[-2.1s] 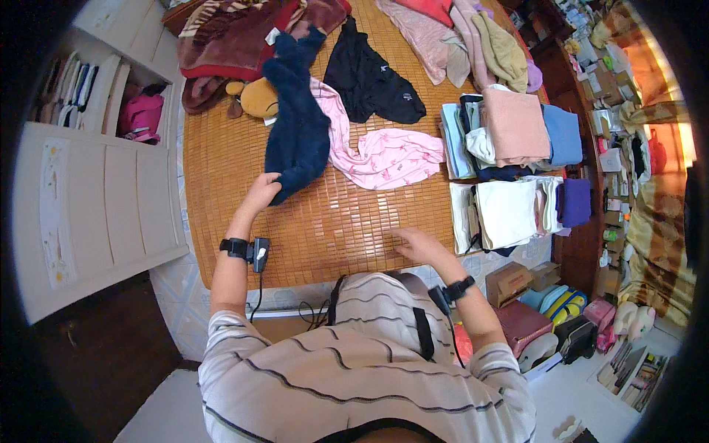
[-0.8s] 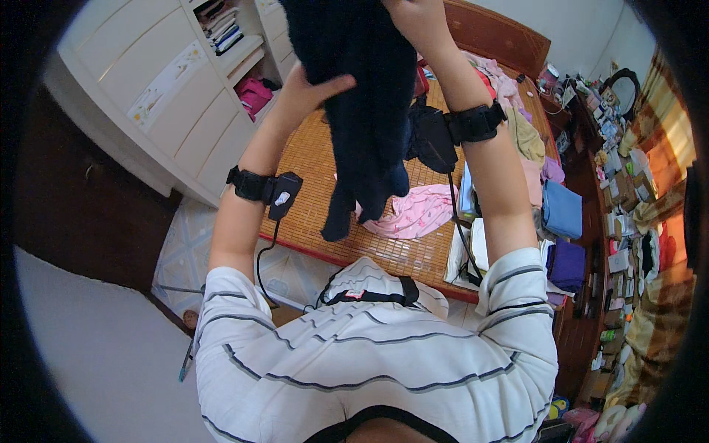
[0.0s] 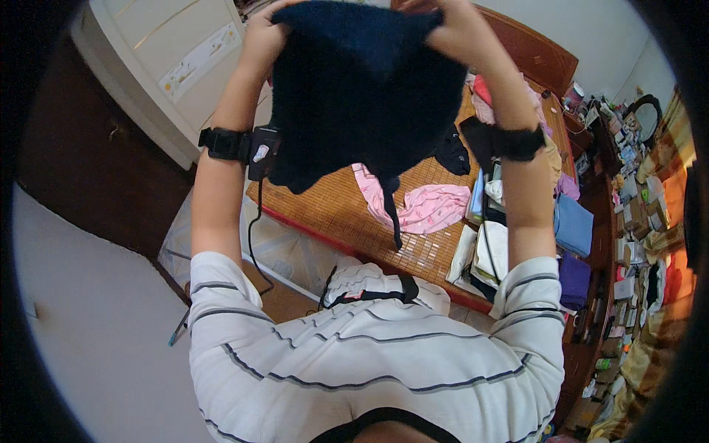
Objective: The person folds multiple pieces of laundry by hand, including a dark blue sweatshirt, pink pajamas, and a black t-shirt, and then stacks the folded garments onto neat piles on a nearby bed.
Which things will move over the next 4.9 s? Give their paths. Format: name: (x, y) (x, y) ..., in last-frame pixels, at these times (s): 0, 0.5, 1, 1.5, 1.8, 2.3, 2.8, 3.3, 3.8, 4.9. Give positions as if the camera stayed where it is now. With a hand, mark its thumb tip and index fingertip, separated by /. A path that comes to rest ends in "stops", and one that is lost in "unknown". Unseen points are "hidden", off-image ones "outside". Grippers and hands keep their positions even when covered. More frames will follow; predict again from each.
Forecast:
dark blue fuzzy sweater: (360, 94) (332, 130) (319, 135) (301, 64) (319, 137) (323, 177) (308, 62) (324, 172) (335, 200) (330, 184)
left hand: (292, 26)/(305, 7) (306, 65)/(301, 45) (345, 174)/(297, 133) (294, 102)/(285, 80) (267, 151)/(273, 148) (278, 199)/(284, 200) (255, 59)/(260, 52) (273, 212)/(279, 204) (295, 246)/(297, 241) (271, 179)/(271, 172)
right hand: (410, 25)/outside (319, 41)/(313, 50) (321, 52)/(314, 55) (317, 9)/(312, 8) (366, 128)/(365, 125) (374, 190)/(369, 193) (386, 66)/(384, 51) (379, 212)/(378, 210) (370, 265)/(379, 271) (325, 216)/(334, 211)

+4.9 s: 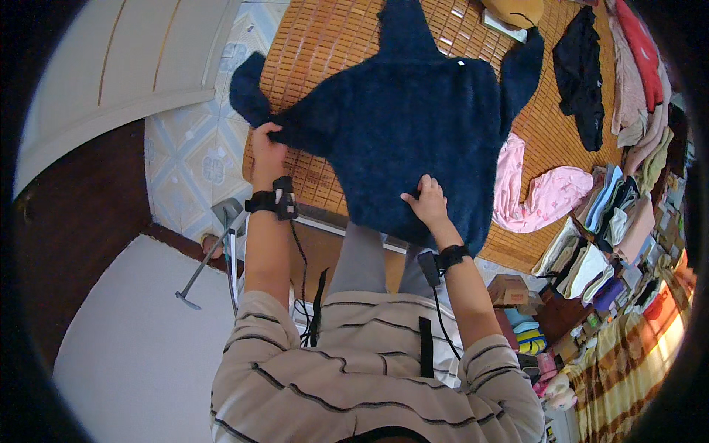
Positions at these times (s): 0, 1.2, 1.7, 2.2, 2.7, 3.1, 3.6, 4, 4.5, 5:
dark blue fuzzy sweater: (412, 138) (417, 144) (417, 152) (423, 146) (430, 141) (427, 139) (430, 137) (438, 141) (475, 136) (415, 150)
left hand: (282, 136)/(277, 122) (415, 171)/(403, 149) (366, 156)/(362, 127) (364, 159)/(366, 127) (390, 131)/(363, 99) unknown
right hand: (406, 197)/(421, 187) (376, 168)/(412, 110) (487, 121)/(492, 110) (484, 134)/(499, 121) (466, 127)/(480, 101) (509, 73)/(539, 59) (589, 117)/(584, 104) (604, 151)/(599, 138) (435, 103)/(418, 94) (436, 139)/(443, 114)

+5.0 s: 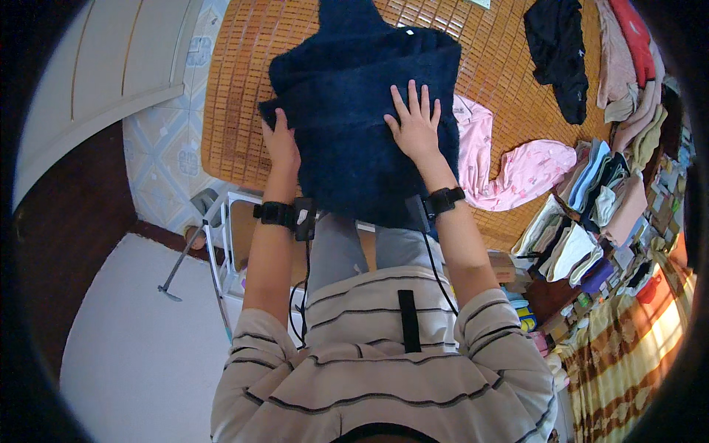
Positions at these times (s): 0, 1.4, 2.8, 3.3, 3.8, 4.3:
dark blue fuzzy sweater: (366, 127) (375, 113) (366, 114) (368, 119) (370, 128) (376, 133)
left hand: (278, 109)/(273, 109) (330, 47)/(323, 22) (324, 68)/(333, 66) (313, 73)/(325, 67) (289, 132)/(282, 121) (330, 196)/(317, 190)
right hand: (389, 115)/(394, 88) (435, 132)/(437, 117) (408, 65)/(405, 66) (383, 103)/(378, 80) (410, 160)/(412, 148) (440, 212)/(450, 205)

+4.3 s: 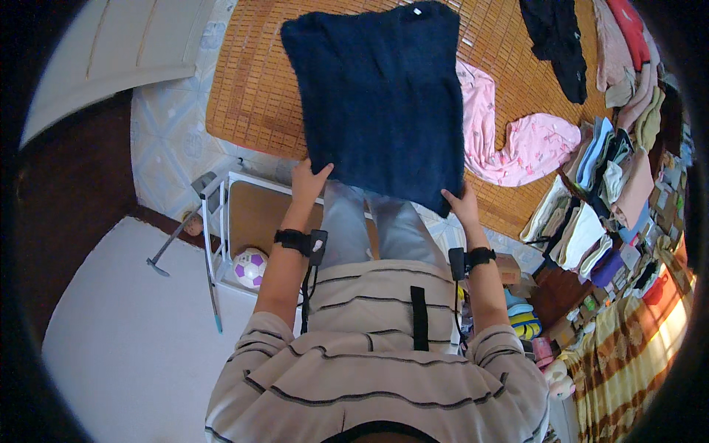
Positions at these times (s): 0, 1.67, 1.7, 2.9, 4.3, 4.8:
dark blue fuzzy sweater: (380, 105) (364, 66) (364, 68) (380, 61) (367, 99) (369, 96)
left hand: (331, 165)/(317, 161) (342, 151)/(330, 122) (350, 162)/(337, 134) (338, 25)/(342, 26) (336, 110)/(330, 83) (370, 122)/(380, 95)
right hand: (444, 190)/(455, 183) (379, 82)/(390, 63) (375, 82)/(385, 63) (453, 80)/(441, 79) (394, 129)/(403, 114) (370, 120)/(387, 95)

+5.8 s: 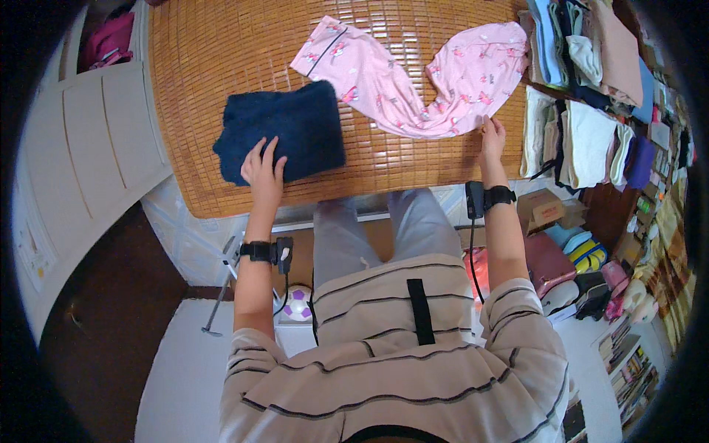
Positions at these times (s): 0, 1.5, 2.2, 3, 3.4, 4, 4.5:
pink pajama pants: (432, 120) (510, 113) hidden hidden hidden hidden hidden
left hand: (285, 158)/(275, 139) (385, 167)/(379, 159) unknown
right hand: (487, 117)/(490, 118) (540, 65)/(544, 56) unknown

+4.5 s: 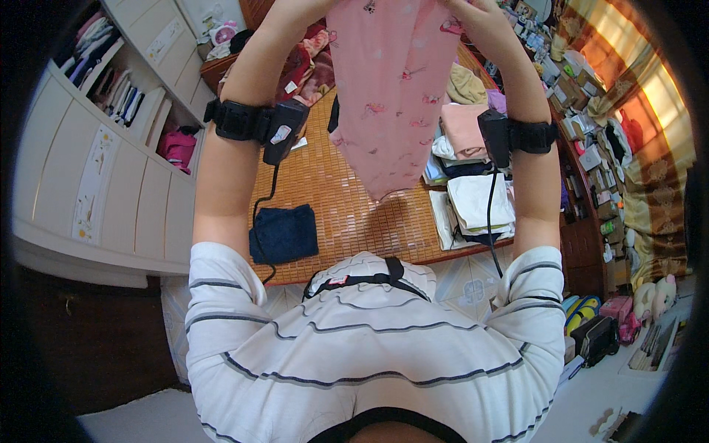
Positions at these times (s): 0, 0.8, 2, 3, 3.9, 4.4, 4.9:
pink pajama pants: (388, 94) (364, 114) (358, 197) (361, 234) (366, 254) (355, 227) (361, 230)
left hand: outside (342, 57)/(341, 52) (360, 238)/(363, 231) (332, 262)/(322, 261) (357, 288)/(356, 288) (323, 225)/(305, 227) (361, 261)/(353, 258)
right hand: outside (379, 36)/(371, 32) (398, 230)/(387, 215) (387, 239)/(395, 241) (403, 269)/(404, 277) (379, 224)/(380, 222) (377, 239)/(379, 241)

